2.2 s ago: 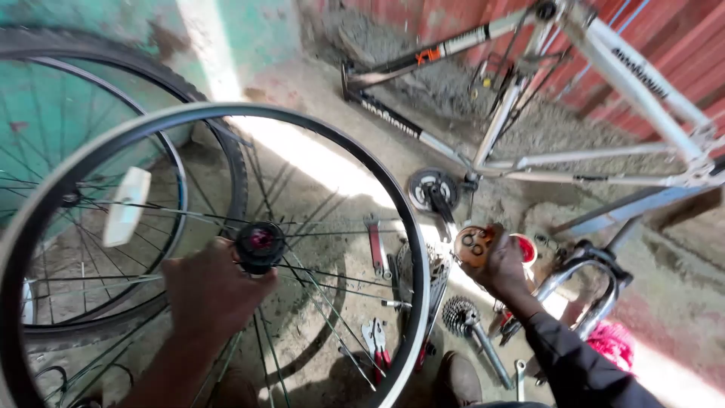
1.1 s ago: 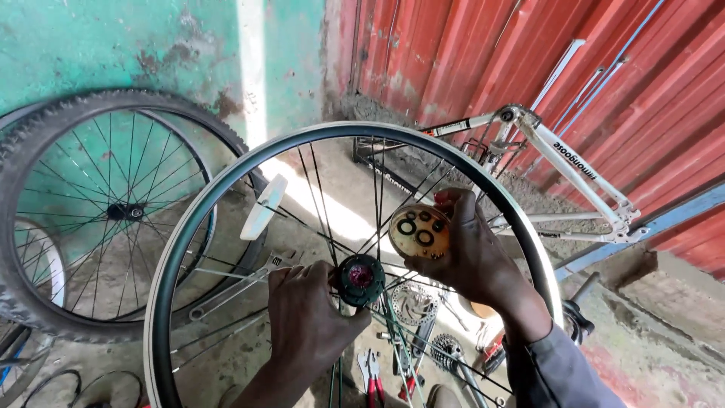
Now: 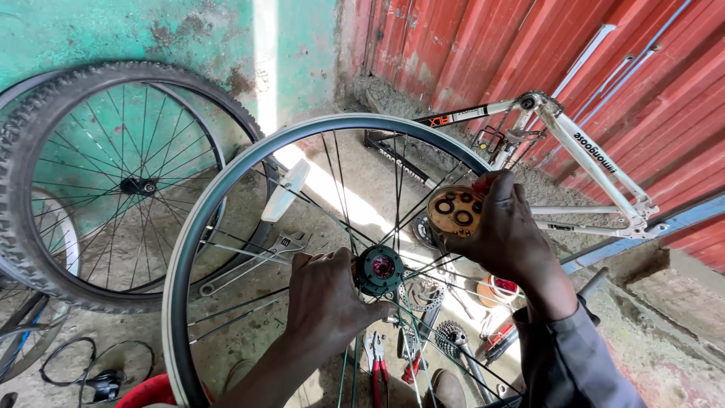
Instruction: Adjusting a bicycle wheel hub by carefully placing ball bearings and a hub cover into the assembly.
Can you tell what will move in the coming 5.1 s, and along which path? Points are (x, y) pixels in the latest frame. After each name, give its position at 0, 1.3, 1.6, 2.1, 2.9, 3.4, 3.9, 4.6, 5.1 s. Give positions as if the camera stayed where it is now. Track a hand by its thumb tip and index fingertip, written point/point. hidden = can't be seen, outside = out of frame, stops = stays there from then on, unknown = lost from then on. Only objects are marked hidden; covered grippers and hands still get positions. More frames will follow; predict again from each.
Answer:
round tan lid holding bearings and hub parts: (457, 212) (407, 199) (384, 209) (371, 207) (359, 203) stops
left hand: (399, 307)/(353, 276) (361, 233)/(348, 268) (340, 220)/(344, 229) (342, 219)/(356, 254) (344, 222)/(358, 250) stops
right hand: (441, 246)/(482, 192) (389, 233)/(439, 171) (368, 243)/(415, 177) (359, 249)/(396, 175) (380, 223)/(398, 162) (399, 206)/(400, 174) (384, 235)/(368, 226) (383, 235)/(362, 221) (414, 260)/(391, 264)

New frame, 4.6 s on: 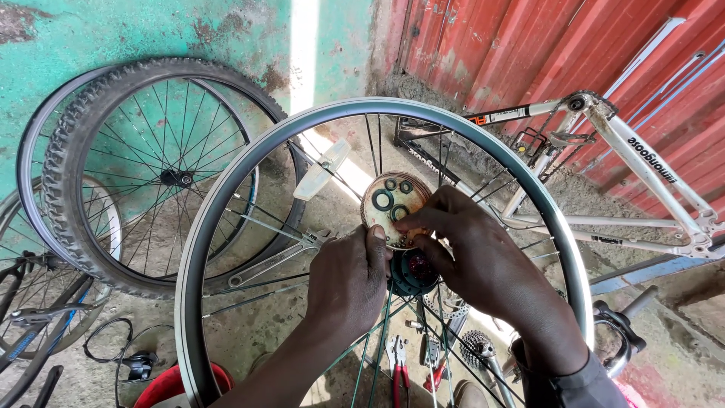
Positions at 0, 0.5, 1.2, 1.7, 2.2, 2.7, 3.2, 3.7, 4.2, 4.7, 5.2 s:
right hand: (417, 242)/(397, 227) (450, 271)/(425, 273) (438, 275)/(414, 273) (441, 265)/(415, 266) (422, 254)/(394, 231) (423, 256)/(395, 229) (464, 275)/(423, 270) (441, 275)/(417, 275) (452, 268)/(422, 265) (443, 270)/(428, 276) (437, 270)/(413, 270)

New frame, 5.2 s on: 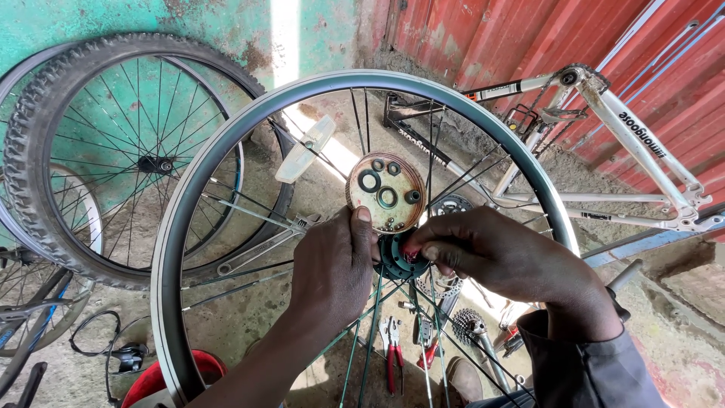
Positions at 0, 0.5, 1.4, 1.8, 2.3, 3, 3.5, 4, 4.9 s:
right hand: (426, 252)/(402, 252) (438, 220)/(410, 211) (424, 233)/(397, 209) (454, 256)/(420, 250) (435, 270)/(403, 254) (444, 237)/(411, 220) (410, 245)/(384, 224) (446, 248)/(411, 237) (416, 286)/(404, 248)

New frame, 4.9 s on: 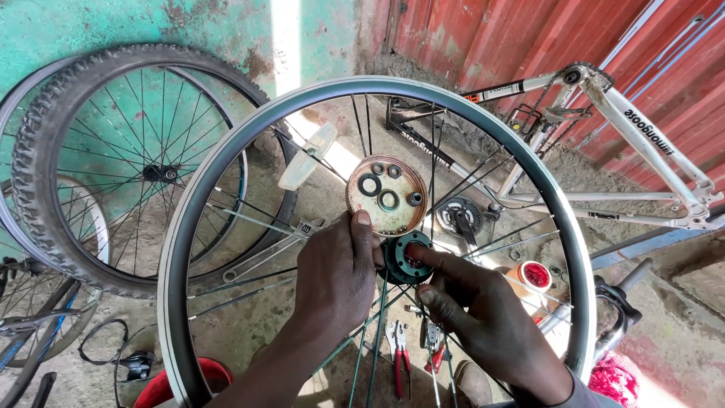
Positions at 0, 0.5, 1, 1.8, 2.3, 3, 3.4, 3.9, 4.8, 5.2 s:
right hand: (420, 292)/(407, 253) (418, 293)/(406, 254) (415, 300)/(407, 254) (421, 297)/(410, 257) (412, 301)/(407, 258) (415, 287)/(421, 265) (423, 290)/(425, 260) (401, 265)/(406, 222) (421, 251)/(422, 211) (450, 235)/(431, 228)

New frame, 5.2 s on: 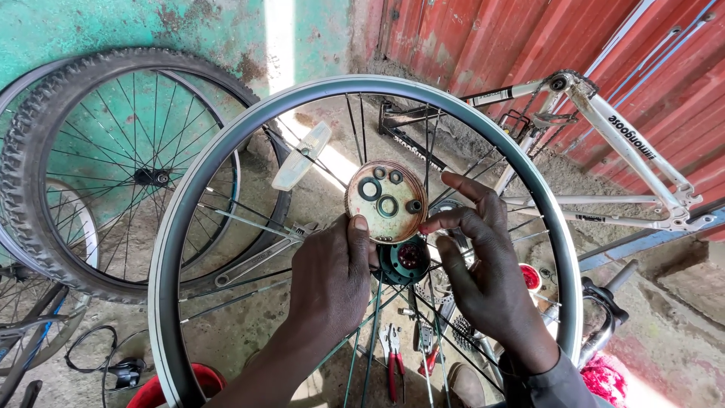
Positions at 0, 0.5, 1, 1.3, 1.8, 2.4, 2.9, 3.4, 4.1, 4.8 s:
left hand: (359, 219)/(374, 255) (358, 218)/(373, 252) (362, 219)/(377, 250) (361, 219)/(376, 248) (361, 219)/(376, 253) (361, 219)/(375, 255) (361, 220)/(374, 254) (362, 221)/(365, 253) (359, 214)/(379, 242) (345, 208)/(368, 253)
right hand: (444, 237)/(425, 231) (420, 288)/(425, 255) (425, 291)/(425, 248) (440, 316)/(416, 256) (451, 315)/(411, 258) (453, 317)/(409, 263) (451, 330)/(410, 265) (444, 324)/(407, 262) (436, 289)/(437, 232) (432, 288)/(445, 229)

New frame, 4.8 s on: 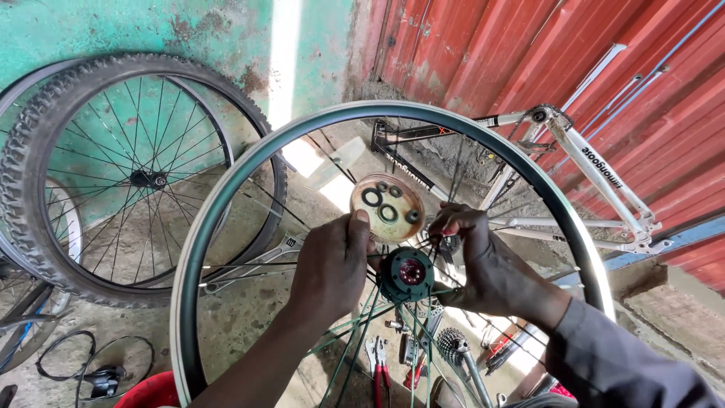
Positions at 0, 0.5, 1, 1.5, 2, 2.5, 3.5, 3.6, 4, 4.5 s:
tireless spoked bicycle wheel with white reflector: (407, 274) (419, 262) (425, 255) (403, 272) stops
round tan lid holding bearings and hub parts: (387, 209) (382, 210) (387, 212) (372, 216) (378, 214) (376, 217) (380, 221) stops
left hand: (356, 214)/(373, 256) (351, 220)/(368, 260) (356, 223)/(371, 252) (346, 233)/(365, 247) (352, 234)/(372, 260) stops
right hand: (429, 292)/(444, 237) (432, 291)/(473, 250) (421, 295)/(482, 263) (398, 310)/(459, 284) (397, 320)/(458, 284) (389, 312)/(406, 273) (387, 298)/(416, 272) (384, 299)/(413, 272) (386, 299)/(414, 278) (391, 303)/(415, 279)

